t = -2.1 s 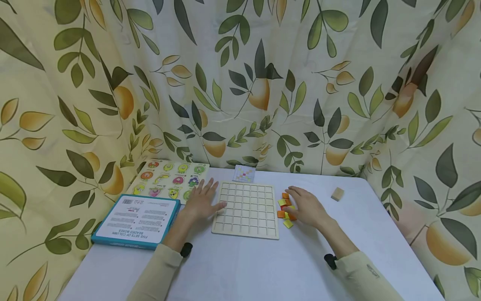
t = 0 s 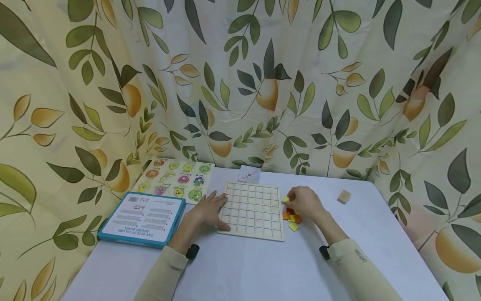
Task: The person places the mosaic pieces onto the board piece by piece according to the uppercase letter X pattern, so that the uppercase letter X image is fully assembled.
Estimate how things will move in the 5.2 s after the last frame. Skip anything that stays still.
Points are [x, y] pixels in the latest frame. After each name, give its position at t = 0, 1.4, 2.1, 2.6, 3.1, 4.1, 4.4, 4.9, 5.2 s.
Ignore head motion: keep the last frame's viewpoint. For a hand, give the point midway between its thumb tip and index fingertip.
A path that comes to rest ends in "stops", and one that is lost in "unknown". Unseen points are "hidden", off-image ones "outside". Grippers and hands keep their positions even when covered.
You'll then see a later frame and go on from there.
yellow square mosaic tile: [286, 199] [252, 190] [242, 190] [238, 190] stops
right hand: [296, 200] [263, 192] [252, 192] [249, 191] [247, 192] [273, 190] [285, 193] [304, 199] [309, 205]

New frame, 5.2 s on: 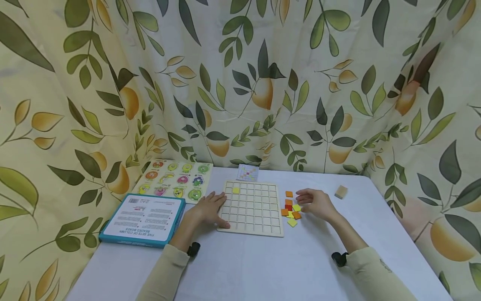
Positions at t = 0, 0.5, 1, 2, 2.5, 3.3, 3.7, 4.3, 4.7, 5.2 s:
yellow square mosaic tile: [296, 207] [296, 207] [296, 208] [275, 198] [260, 196] [246, 196] stops
right hand: [306, 201] [305, 203] [305, 200] [284, 190] [269, 188] [255, 189] [252, 190] [252, 191] [255, 189] [270, 189]

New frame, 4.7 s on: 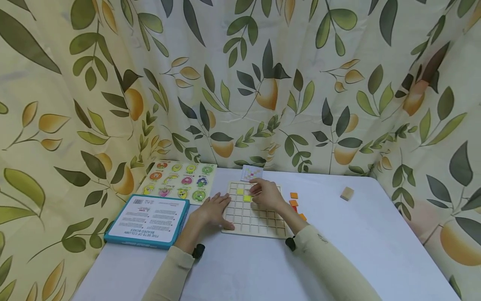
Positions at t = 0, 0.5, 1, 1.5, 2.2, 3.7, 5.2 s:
red square mosaic tile: [295, 209] [295, 209] [295, 209] [295, 209] [292, 208] [281, 202] [255, 205]
right hand: [259, 190] [274, 190] [291, 196] [303, 203] [303, 204] [292, 196] [265, 199]

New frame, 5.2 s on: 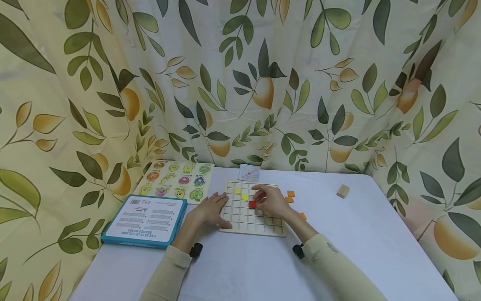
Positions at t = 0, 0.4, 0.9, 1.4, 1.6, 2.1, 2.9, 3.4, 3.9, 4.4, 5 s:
yellow square mosaic tile: [290, 214] [290, 214] [290, 214] [290, 214] [290, 214] [290, 214] [290, 214] [290, 214] [288, 214] [287, 210] [278, 209]
right hand: [263, 198] [262, 198] [261, 199] [271, 196] [279, 197] [292, 204] [294, 210] [297, 210] [298, 207] [297, 203] [287, 201]

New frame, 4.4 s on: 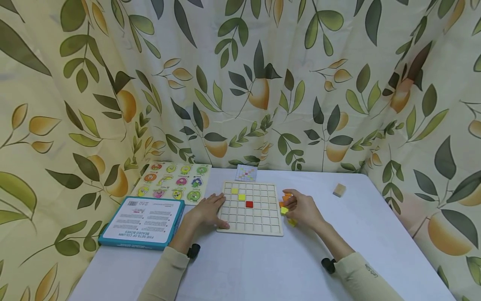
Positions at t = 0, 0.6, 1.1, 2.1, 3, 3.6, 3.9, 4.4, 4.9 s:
yellow square mosaic tile: [284, 210] [275, 208] [269, 209] [259, 212] stops
right hand: [293, 203] [283, 201] [278, 200] [266, 203] [265, 204] [282, 207] [289, 212] [300, 218] [302, 213]

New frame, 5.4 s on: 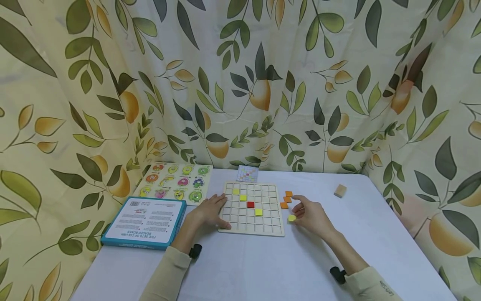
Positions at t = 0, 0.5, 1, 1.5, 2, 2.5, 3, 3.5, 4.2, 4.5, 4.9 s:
yellow square mosaic tile: [292, 218] [281, 217] [271, 219] stops
orange square mosaic tile: [301, 215] [301, 215] [301, 215] [301, 215] [301, 215] [301, 215] [301, 215] [301, 215] [299, 212] [295, 207] [287, 201]
right hand: [301, 209] [291, 208] [280, 211] [275, 212] [275, 211] [281, 209] [301, 208] [310, 210] [306, 204] [302, 200] [295, 195]

